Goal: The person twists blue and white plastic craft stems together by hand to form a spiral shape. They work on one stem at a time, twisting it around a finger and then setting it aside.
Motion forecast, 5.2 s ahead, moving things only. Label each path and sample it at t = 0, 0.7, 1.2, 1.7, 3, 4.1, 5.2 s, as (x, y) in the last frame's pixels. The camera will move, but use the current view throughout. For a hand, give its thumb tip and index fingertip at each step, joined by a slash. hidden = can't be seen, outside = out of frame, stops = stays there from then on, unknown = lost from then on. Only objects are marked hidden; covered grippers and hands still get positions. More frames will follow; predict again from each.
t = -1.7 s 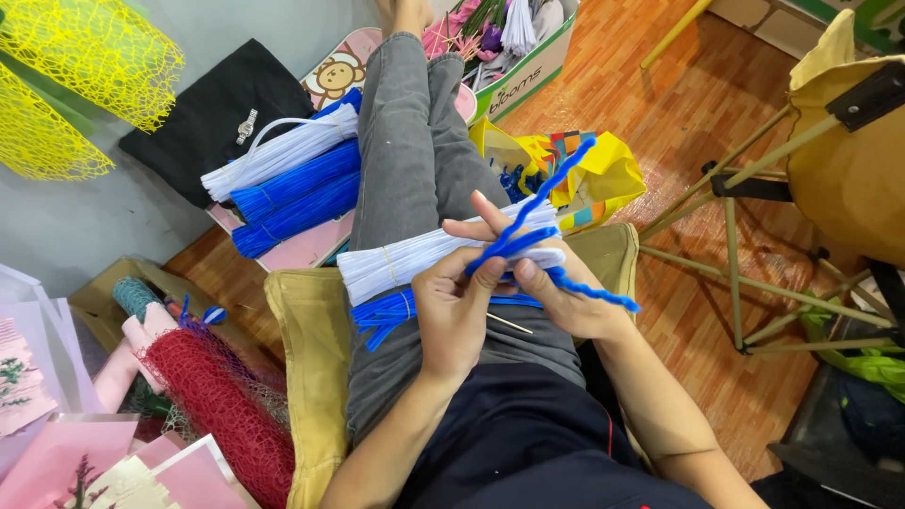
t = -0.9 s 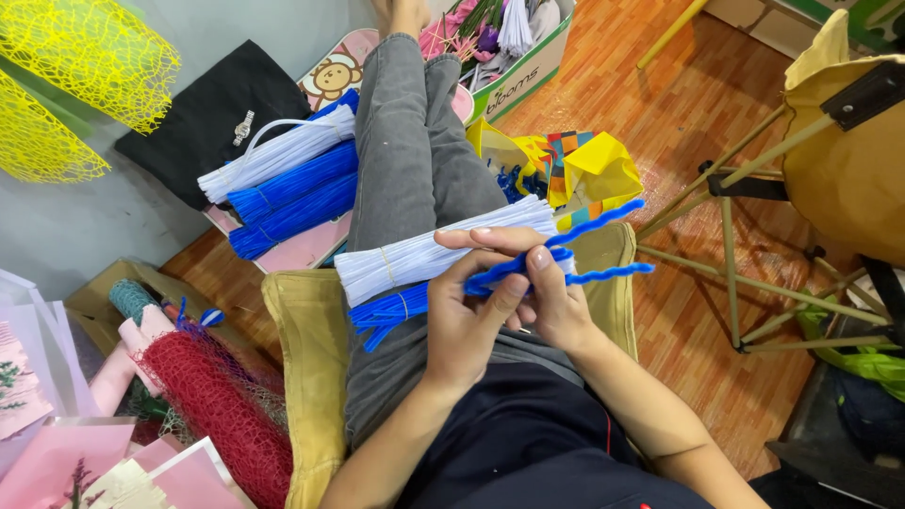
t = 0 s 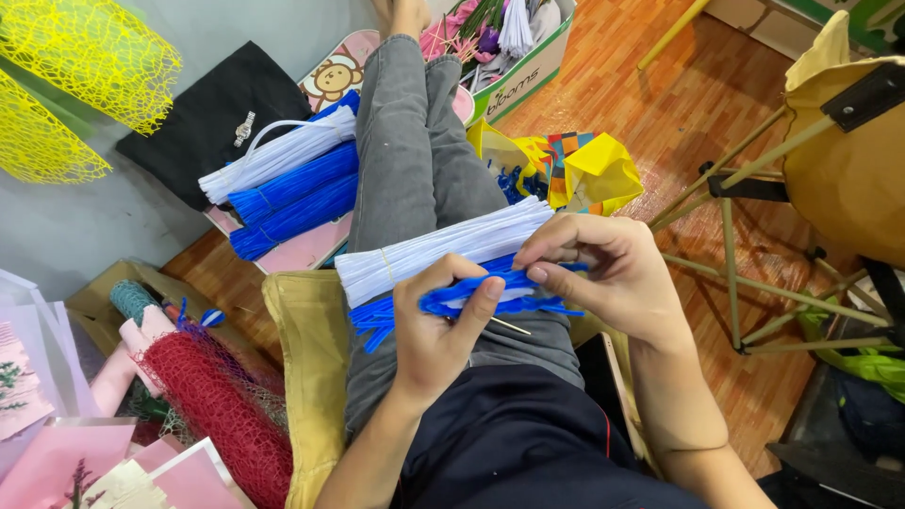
twisted blue and white pipe cleaner petal: (498, 288) (497, 287) (495, 273) (495, 274) (479, 262) (444, 245) (445, 251)
left hand: (500, 272)/(490, 297) (502, 268)/(488, 298) (512, 269)/(502, 273) (503, 266)/(494, 272) (485, 252)/(477, 263) (435, 235)/(434, 230) (455, 241)/(454, 238)
right hand: (524, 274)/(523, 262) (510, 286)/(512, 279) (513, 274)/(512, 264) (508, 270)/(510, 264) (489, 279)/(492, 251) (493, 256)/(504, 245) (449, 251)/(455, 243)

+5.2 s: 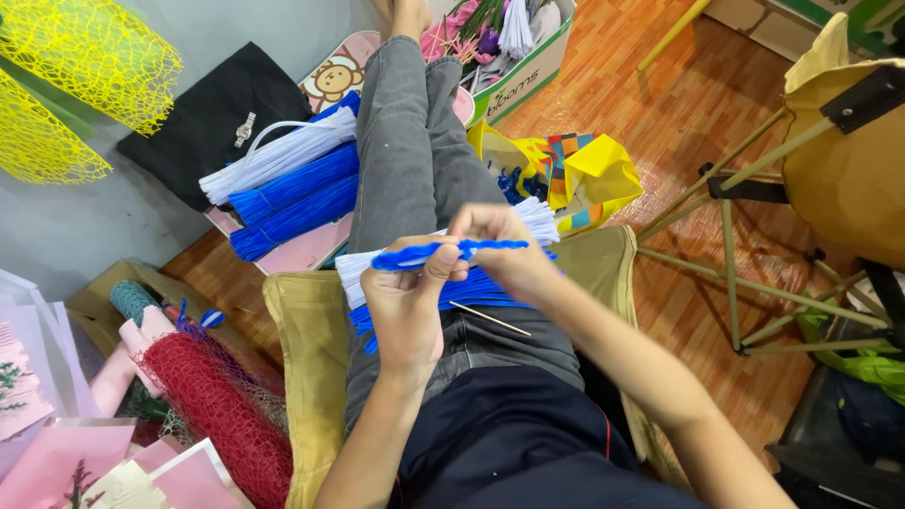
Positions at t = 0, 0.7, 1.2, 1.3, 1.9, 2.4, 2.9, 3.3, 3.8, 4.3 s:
left hand: (457, 243)/(456, 240) (472, 241)/(470, 245) (467, 255)/(464, 259) (459, 248)/(456, 254) (456, 232)/(457, 240) (448, 231)/(448, 254) (478, 243)/(475, 253) (447, 246)/(445, 254) (450, 238)/(449, 252) (449, 228)/(449, 247)
right hand: (451, 253)/(457, 246) (490, 242)/(489, 249) (459, 246)/(464, 248) (463, 250)/(466, 252) (482, 268)/(480, 264) (472, 270)/(472, 272) (481, 220)/(485, 224) (456, 257)/(460, 250) (450, 281)/(469, 268) (474, 258)/(477, 252)

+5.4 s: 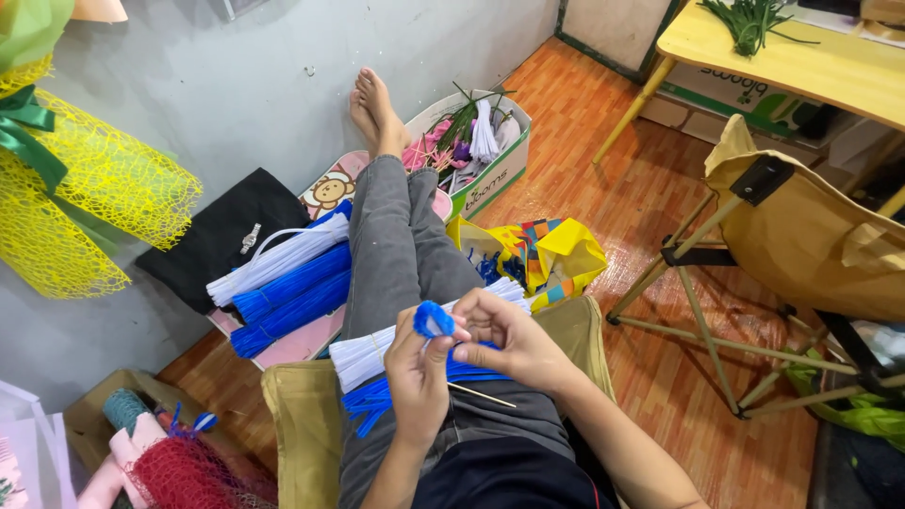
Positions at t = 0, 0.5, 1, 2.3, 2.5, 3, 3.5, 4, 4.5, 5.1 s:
twisted blue and white pipe cleaner petal: (436, 325) (446, 317) (475, 307) (477, 315) (466, 315) (474, 317) (498, 318) (489, 327) (467, 318) (468, 313)
left hand: (442, 331)/(467, 339) (445, 332)/(460, 350) (472, 326)/(487, 351) (472, 326)/(467, 358) (461, 320)/(456, 352) (472, 321)/(474, 352) (486, 334)/(494, 354) (487, 333)/(496, 352) (467, 321)/(468, 347) (460, 320)/(462, 344)
right hand: (453, 357)/(457, 328) (465, 354)/(447, 321) (467, 315)/(477, 331) (468, 300)/(455, 311) (467, 300)/(451, 297) (486, 313)/(452, 303) (502, 317)/(495, 338) (510, 307)/(499, 337) (464, 317)/(436, 295) (472, 308)/(458, 301)

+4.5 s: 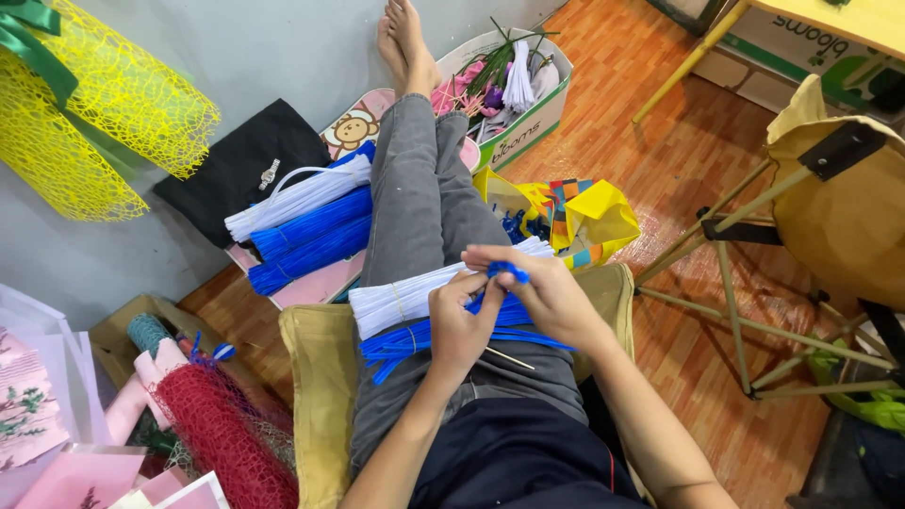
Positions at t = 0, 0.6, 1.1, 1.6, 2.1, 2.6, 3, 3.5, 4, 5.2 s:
twisted blue and white pipe cleaner petal: (499, 274) (498, 269) (557, 208) hidden hidden hidden hidden hidden hidden hidden
left hand: (497, 278)/(496, 305) (488, 275)/(488, 301) (477, 265)/(476, 251) (470, 357)/(465, 263) (444, 348)/(447, 259) (441, 341)/(446, 258) (442, 339)/(448, 259) (441, 339)/(447, 259) (440, 333)/(448, 259) (443, 327)/(447, 259)
right hand: (501, 272)/(470, 247) (503, 265)/(488, 256) (560, 203)/(557, 194) (550, 219)/(544, 220) (483, 287)/(485, 278) (483, 277)/(484, 272) (489, 280)/(484, 275) (479, 296)/(482, 291) (484, 304)/(485, 300) (548, 276)/(539, 280)

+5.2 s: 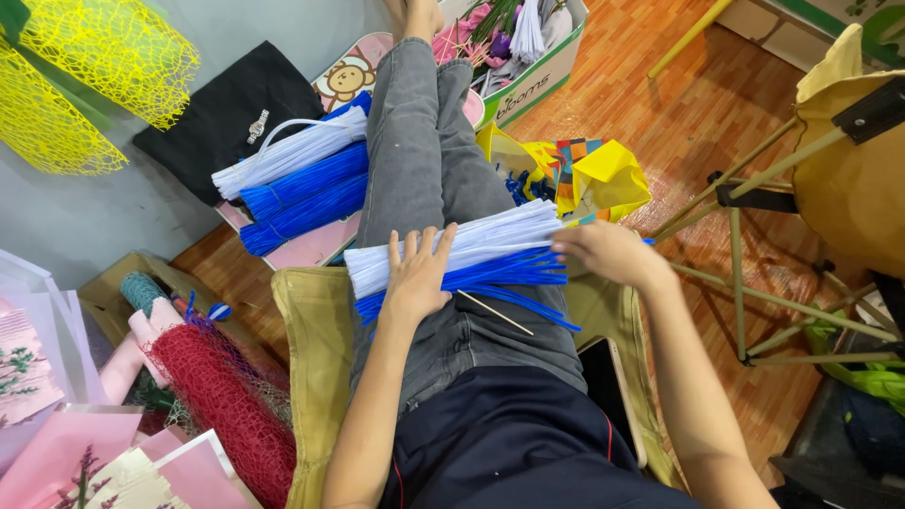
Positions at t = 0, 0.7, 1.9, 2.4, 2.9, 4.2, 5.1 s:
pair of blue and white pipe cleaners: (568, 246) (439, 241) (409, 266) (414, 266) (481, 272) (435, 294) (470, 229)
left hand: (447, 297)/(452, 225) (409, 215)/(438, 190) (375, 206)/(408, 226) (382, 206)/(414, 226) (486, 253)/(514, 277) (386, 212)/(411, 220) (468, 235)/(486, 232)
right hand: (559, 247)/(549, 250) (493, 282)/(505, 316) (491, 421)/(487, 394) (497, 410)/(494, 398) (473, 232)/(466, 224) (452, 347)/(449, 349) (459, 269)/(478, 268)

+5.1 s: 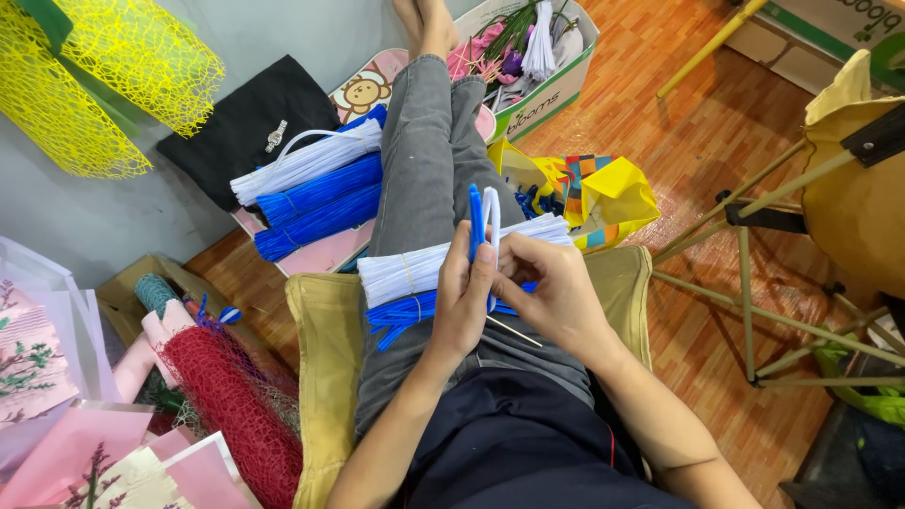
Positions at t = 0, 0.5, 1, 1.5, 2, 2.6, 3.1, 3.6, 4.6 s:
pair of blue and white pipe cleaners: (485, 238) (489, 241) (490, 247) (515, 250) (520, 257) (522, 257) (514, 274) (514, 294) (529, 313)
left hand: (484, 243)/(500, 241) (482, 238)/(515, 248) (491, 246)/(509, 276) (520, 251)/(534, 282) (525, 261)/(532, 276) (528, 262)/(533, 283) (506, 280)/(538, 275) (500, 298)/(524, 326) (529, 322)/(563, 319)
right hand: (474, 276)/(492, 276) (495, 271)/(495, 269) (528, 225)/(526, 199) (516, 233)/(524, 199) (521, 233)/(519, 216) (534, 227)/(538, 223) (513, 268)/(517, 268) (528, 300)/(530, 301) (545, 314)/(563, 294)

